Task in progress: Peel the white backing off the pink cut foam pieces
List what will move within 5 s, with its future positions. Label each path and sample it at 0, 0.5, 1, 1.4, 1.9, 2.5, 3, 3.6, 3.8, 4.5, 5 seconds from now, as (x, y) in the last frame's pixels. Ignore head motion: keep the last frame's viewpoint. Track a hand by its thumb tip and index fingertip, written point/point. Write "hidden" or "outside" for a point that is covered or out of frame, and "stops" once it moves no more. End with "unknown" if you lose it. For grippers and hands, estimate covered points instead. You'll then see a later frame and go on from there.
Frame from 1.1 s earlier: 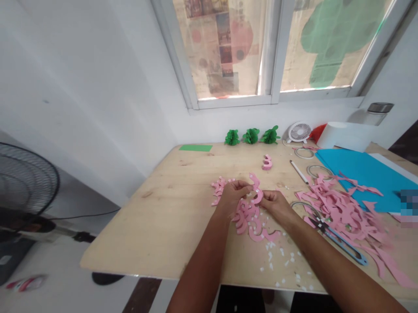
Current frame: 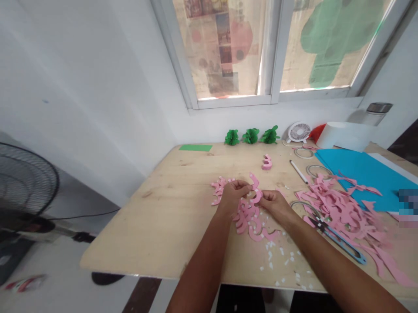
pink curved foam cutout: (256, 189) (255, 189) (254, 187) (258, 191) (261, 191) (261, 191) (261, 191) (262, 192) (262, 192) (263, 194) (263, 196)
left hand: (253, 187)/(250, 188) (253, 186)/(249, 187) (250, 184)/(247, 186) (258, 189)/(254, 190) (259, 192)/(257, 186) (259, 195)/(259, 188) (259, 196)/(259, 189) (259, 197)/(259, 190) (259, 197)/(260, 190) (259, 199)/(261, 192) (259, 201)/(261, 194)
right hand: (254, 199)/(257, 206) (254, 199)/(257, 206) (258, 198)/(254, 199) (261, 189)/(260, 194) (261, 189)/(268, 198) (260, 191)/(267, 198) (259, 193)/(265, 198) (259, 194)/(264, 199) (260, 195)/(263, 199) (260, 198)/(260, 200) (261, 200)/(260, 201)

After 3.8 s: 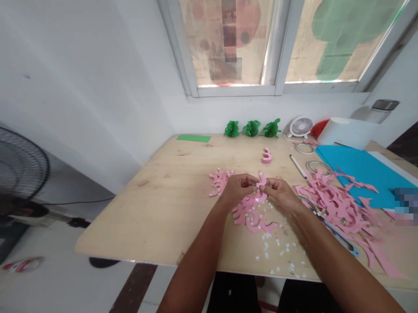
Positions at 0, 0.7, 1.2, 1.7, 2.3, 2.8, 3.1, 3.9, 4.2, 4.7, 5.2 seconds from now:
left hand: (258, 190)/(259, 183) (258, 192)/(260, 185) (258, 193)/(261, 187) (259, 192)/(260, 182) (258, 185)/(258, 188) (258, 185)/(258, 188) (259, 185)/(259, 189) (256, 187)/(257, 190) stops
right hand: (259, 188)/(262, 192) (259, 191)/(259, 193) (260, 193)/(260, 194) (260, 191)/(262, 193) (259, 187)/(268, 192) (261, 182)/(266, 187) (261, 183)/(268, 189) (265, 179)/(267, 174) (266, 179)/(268, 176) (267, 181)/(267, 181) (267, 182)/(266, 181)

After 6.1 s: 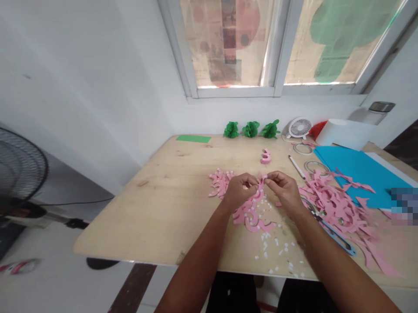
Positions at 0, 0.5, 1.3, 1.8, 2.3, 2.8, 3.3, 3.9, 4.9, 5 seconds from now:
right hand: (265, 181)/(265, 180) (267, 179)/(265, 179) (266, 187)/(261, 183) (265, 186)/(266, 188) stops

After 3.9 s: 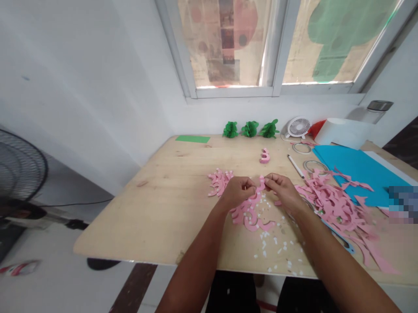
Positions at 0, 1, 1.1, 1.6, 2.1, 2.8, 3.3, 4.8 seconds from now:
left hand: (254, 190)/(255, 193) (256, 188)/(259, 186) (257, 186)/(259, 184) (258, 184)/(257, 185) (257, 185)/(256, 187) (256, 180)/(255, 184) (252, 179)/(253, 180) (254, 178)/(252, 184)
right hand: (264, 180)/(264, 186) (264, 179)/(265, 186) (263, 179)/(264, 186) (260, 183)/(261, 189) (260, 184)/(259, 189) stops

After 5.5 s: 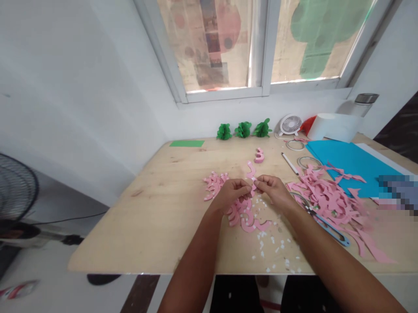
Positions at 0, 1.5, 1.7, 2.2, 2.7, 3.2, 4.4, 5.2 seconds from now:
left hand: (252, 189)/(251, 193) (249, 185)/(252, 178) (250, 187)/(255, 182) stops

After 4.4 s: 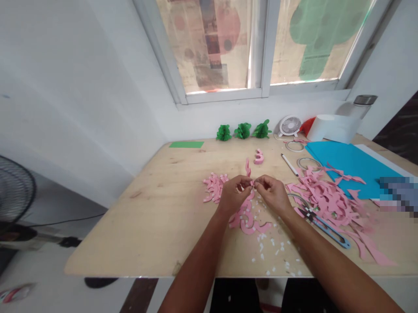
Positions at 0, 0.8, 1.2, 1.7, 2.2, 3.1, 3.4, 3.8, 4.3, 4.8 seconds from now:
pink curved foam cutout: (250, 178) (249, 178) (249, 179) (247, 179) (246, 180) (245, 184) (249, 185) (248, 188) (245, 192) (248, 196)
left hand: (251, 188)/(252, 183) (250, 188)/(253, 183) (251, 189)/(254, 184) (244, 180)/(243, 176) (247, 183)/(247, 186) (245, 182)/(242, 184) (249, 182)/(248, 183) (249, 182)/(248, 186) (244, 179)/(243, 182) (240, 184)/(241, 186)
right hand: (257, 185)/(255, 188) (256, 187)/(253, 189) (257, 187)/(254, 190) (257, 185)/(257, 188) (256, 186)/(256, 190) (254, 186)/(253, 189) (256, 188)/(254, 191) (256, 187)/(254, 192) (252, 189)/(251, 195) (249, 198)/(244, 197)

